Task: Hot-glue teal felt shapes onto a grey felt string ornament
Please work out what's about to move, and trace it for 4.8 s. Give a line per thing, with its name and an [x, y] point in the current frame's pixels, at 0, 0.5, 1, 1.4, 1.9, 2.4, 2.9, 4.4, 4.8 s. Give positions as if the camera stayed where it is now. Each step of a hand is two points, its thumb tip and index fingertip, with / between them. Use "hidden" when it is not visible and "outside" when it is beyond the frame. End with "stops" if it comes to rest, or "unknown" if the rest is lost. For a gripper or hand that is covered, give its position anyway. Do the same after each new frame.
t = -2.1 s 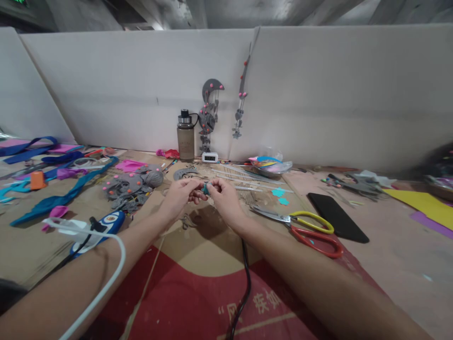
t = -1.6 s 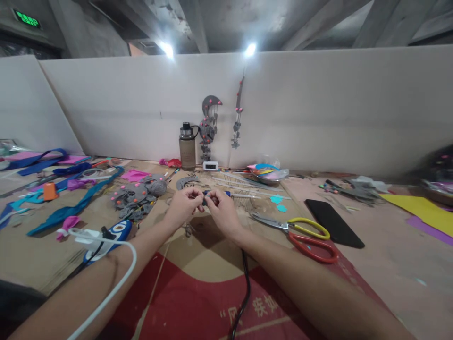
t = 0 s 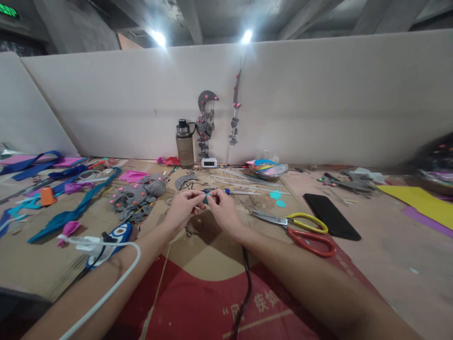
grey felt string ornament with teal star: [205, 199] [194, 190] [182, 183] [183, 182] [184, 181] [183, 180] [184, 177] [185, 181] [188, 181]
blue hot glue gun: [226, 192] [226, 192] [226, 192] [218, 196] [225, 170] [207, 180] [205, 185] [208, 185] [218, 178]
left hand: [208, 195]/[207, 196] [193, 187]/[190, 189] [179, 182]/[179, 182] [180, 180]/[178, 181] [182, 178]/[180, 180] [182, 177]/[182, 178] [184, 178]/[182, 179] stops
right hand: [209, 195]/[208, 199] [203, 207]/[196, 207] [191, 228]/[192, 231] [220, 203]/[225, 200] [225, 186]/[226, 177] [211, 195]/[207, 190] [209, 198]/[206, 195] [208, 197]/[206, 191] [217, 189]/[217, 184]

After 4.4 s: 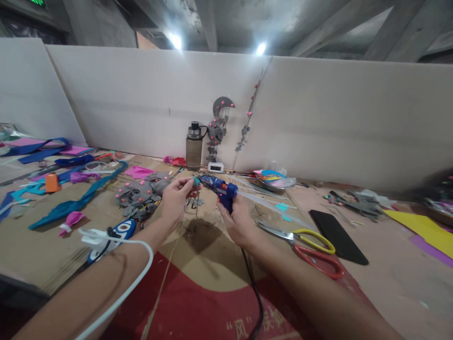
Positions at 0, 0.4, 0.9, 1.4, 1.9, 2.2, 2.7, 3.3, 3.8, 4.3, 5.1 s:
grey felt string ornament with teal star: [196, 182] [199, 183] [203, 187] [202, 189] [206, 190] [207, 192] [208, 194] [208, 196] [208, 201] [206, 204] [206, 205]
blue hot glue gun: [223, 190] [232, 184] [229, 195] [239, 203] stops
left hand: [196, 179]/[194, 181] [197, 181]/[195, 182] [199, 185]/[199, 185] [198, 186]/[198, 186] [205, 187]/[203, 189] [206, 189]/[204, 190] [208, 192]/[206, 194] [209, 194]/[207, 196] [205, 190]/[206, 196] [201, 191]/[203, 196] [200, 194]/[200, 198]
right hand: [219, 202]/[217, 195] [227, 194]/[227, 189] [228, 198]/[235, 200] [202, 196]/[209, 189] [212, 192]/[211, 194] [213, 190]/[212, 193] [214, 190]/[213, 192] [213, 192]/[212, 195] [214, 197]/[213, 200] [212, 202]/[210, 205] [212, 202]/[210, 204]

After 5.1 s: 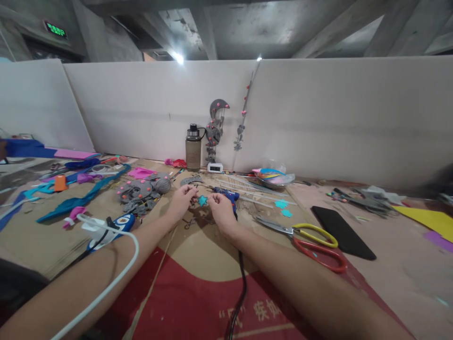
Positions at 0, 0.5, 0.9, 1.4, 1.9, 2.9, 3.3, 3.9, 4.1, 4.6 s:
left hand: [197, 190]/[197, 194] [195, 185]/[195, 194] [200, 190]/[205, 193] [210, 196]/[208, 197] [210, 195]/[209, 197] [208, 197]/[209, 197] [208, 194]/[207, 195] [211, 197]/[210, 196] [210, 199]/[209, 193] [210, 196]/[209, 197]

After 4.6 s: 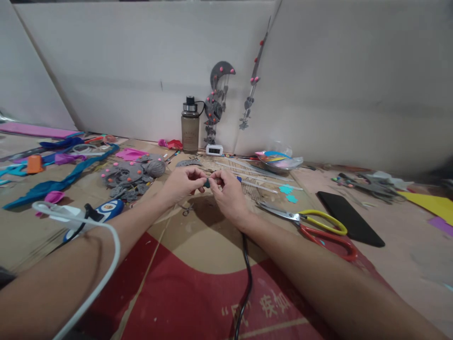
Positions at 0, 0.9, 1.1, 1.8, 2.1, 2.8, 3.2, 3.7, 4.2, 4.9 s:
grey felt string ornament with teal star: [207, 183] [202, 179] [200, 176] [193, 172] [192, 170] stops
blue hot glue gun: [239, 179] [239, 179] [239, 179] [225, 179] [228, 170] [214, 164] [212, 166] stops
left hand: [208, 180]/[207, 181] [203, 174]/[200, 176] [199, 171]/[195, 173] [193, 168]/[189, 168] [192, 167]/[187, 166] [189, 163]/[188, 167] stops
right hand: [211, 179]/[210, 182] [209, 180]/[208, 185] [206, 183]/[203, 187] [224, 186]/[232, 183] [228, 179]/[229, 181] [217, 179]/[212, 176] [215, 181]/[212, 175] stops

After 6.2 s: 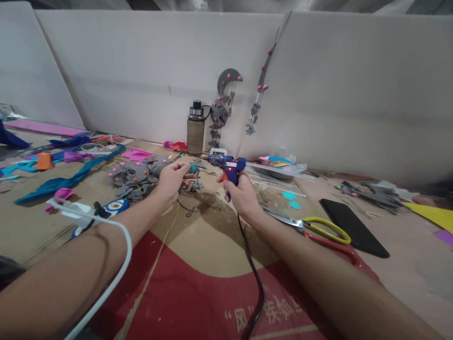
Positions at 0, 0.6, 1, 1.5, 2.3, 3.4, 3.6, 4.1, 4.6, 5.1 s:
grey felt string ornament with teal star: [193, 169] [199, 172] [204, 173] [204, 172] [206, 171] [207, 173] [206, 173] [211, 176] stops
blue hot glue gun: [227, 177] [231, 180] [243, 182] stops
left hand: [193, 164]/[190, 167] [196, 168]/[196, 170] [199, 171]/[201, 170] [198, 170]/[199, 169] [205, 168]/[205, 169] [207, 170]/[206, 171] [208, 171]/[205, 171] [209, 171]/[211, 173] stops

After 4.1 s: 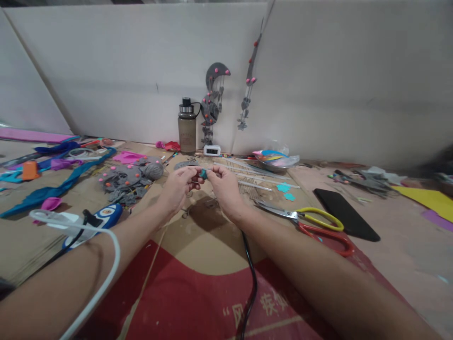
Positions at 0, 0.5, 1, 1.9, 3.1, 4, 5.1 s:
grey felt string ornament with teal star: [203, 175] [203, 177] [203, 177] [196, 171] [189, 162] stops
blue hot glue gun: [232, 181] [232, 181] [232, 181] [232, 181] [224, 179] [213, 164] [212, 165]
left hand: [200, 170]/[203, 172] [205, 173]/[204, 174] [204, 170]/[203, 175] [194, 168]/[192, 169] [185, 161]/[184, 161] stops
right hand: [206, 170]/[206, 172] [205, 173]/[204, 175] [206, 173]/[206, 177] [203, 180]/[203, 186] [223, 185]/[226, 184] [213, 181]/[209, 172] [214, 183]/[208, 178]

